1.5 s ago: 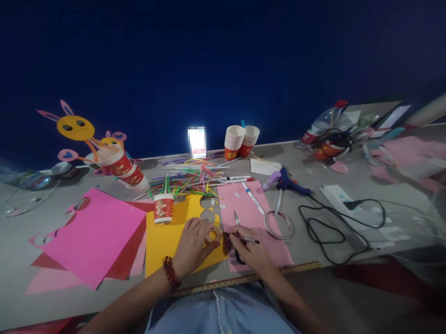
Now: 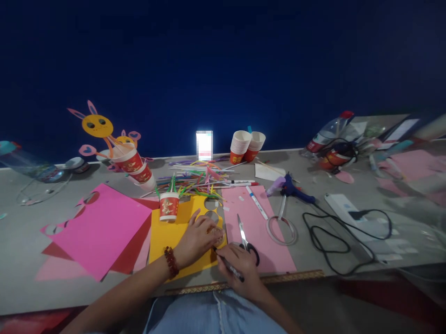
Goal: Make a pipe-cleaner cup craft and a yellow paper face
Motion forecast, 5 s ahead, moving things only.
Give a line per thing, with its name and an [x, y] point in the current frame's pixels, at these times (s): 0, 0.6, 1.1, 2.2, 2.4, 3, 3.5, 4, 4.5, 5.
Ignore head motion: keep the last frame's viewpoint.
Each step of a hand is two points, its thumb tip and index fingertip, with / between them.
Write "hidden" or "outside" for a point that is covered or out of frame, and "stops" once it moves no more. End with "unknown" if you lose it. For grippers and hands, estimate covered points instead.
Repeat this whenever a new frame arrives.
black pen: [229, 265] [244, 243] [246, 230] [234, 244] [235, 241] [211, 211] [209, 211] [226, 209] [242, 224] [233, 250]
left hand: [214, 236]/[224, 234] [214, 236]/[224, 234] [215, 237]/[223, 233] [220, 245]/[222, 240] [220, 247]/[223, 241] [215, 247]/[220, 240] [214, 246]/[220, 239] [215, 246]/[221, 239] [216, 246]/[221, 240] [217, 245]/[221, 246]
right hand: [223, 259]/[215, 258] [234, 242]/[233, 249] [239, 228]/[236, 233] [231, 237]/[219, 233] [229, 235]/[219, 232] [207, 216]/[209, 219] [206, 217]/[208, 220] [221, 213]/[225, 221] [233, 223]/[226, 220] [230, 252]/[219, 235]

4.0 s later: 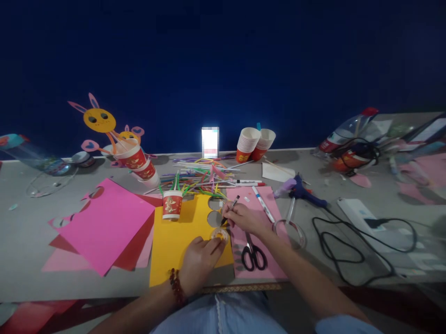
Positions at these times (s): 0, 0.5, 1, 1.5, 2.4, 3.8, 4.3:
small clear tape roll: [220, 237] [220, 236] [222, 234] [219, 240] [218, 238] [220, 238] [212, 211]
black pen: [231, 211] [248, 228] [237, 256] [251, 279] [208, 264] [256, 241] [262, 240]
left hand: [218, 248]/[225, 241] [219, 248]/[225, 242] [221, 248]/[224, 249] [220, 248]/[223, 250] [213, 241]/[221, 249] [219, 249]/[222, 249] [208, 219]/[211, 202]
right hand: [226, 215]/[230, 223] [239, 226]/[231, 223] [234, 256]/[223, 238] [241, 265]/[230, 254] [208, 262]/[204, 257] [248, 235]/[243, 233] [252, 234]/[248, 229]

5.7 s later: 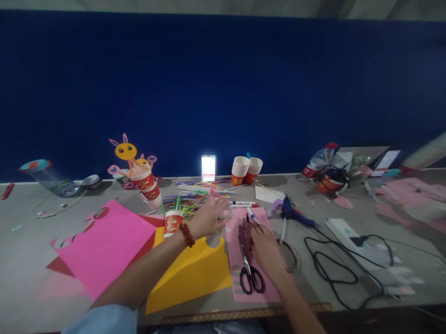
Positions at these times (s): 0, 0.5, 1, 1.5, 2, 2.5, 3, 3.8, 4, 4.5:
small clear tape roll: [226, 212] [232, 214] [238, 215] stops
yellow paper sheet: [190, 262] [190, 262] [190, 262] [190, 262] [190, 262] [191, 251] [190, 262] [185, 264] [186, 264] [186, 253]
red paper cup with green pipe cleaners: [173, 223] [173, 223] [173, 223] [173, 224] [194, 197] stops
left hand: [225, 217]/[230, 206] [234, 218]/[241, 214] [203, 290]/[207, 256] [171, 225]/[158, 212] [194, 200]/[186, 186] [197, 297]/[200, 251] [194, 329]/[198, 268] [164, 259]/[167, 245] [156, 249]/[159, 239] [130, 245]/[141, 245]
right hand: [258, 239]/[243, 223] [259, 238]/[247, 229] [232, 269]/[223, 258] [222, 267]/[214, 254] [224, 265]/[216, 251] [226, 253]/[219, 239] [217, 263]/[212, 247] [217, 303]/[204, 270] [215, 304]/[204, 270] [217, 281]/[215, 275]

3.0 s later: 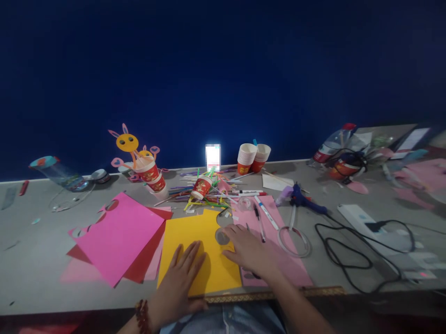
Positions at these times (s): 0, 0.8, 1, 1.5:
yellow paper sheet: [199, 250] [195, 252] [196, 252] [195, 242]
left hand: [206, 309]/[207, 255] [174, 248]/[176, 234] [166, 238]/[167, 229] [140, 236]/[151, 235]
right hand: [226, 250]/[220, 236] [227, 287]/[213, 257] [225, 288]/[213, 257] [227, 267]/[224, 262]

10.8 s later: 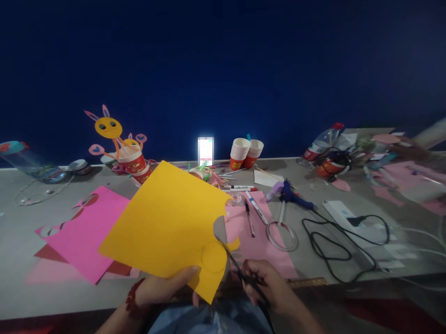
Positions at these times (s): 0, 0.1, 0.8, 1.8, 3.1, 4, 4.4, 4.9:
yellow paper sheet: [174, 225] [173, 226] [178, 225] [185, 224] [194, 221] [203, 219] [204, 223] [208, 222]
left hand: [198, 264]/[201, 305] [199, 266]/[202, 306] [199, 265]/[203, 303] [198, 266]/[195, 300] [196, 256]/[194, 280] [194, 257]/[198, 270] [193, 258]/[196, 258] [195, 258]/[199, 265]

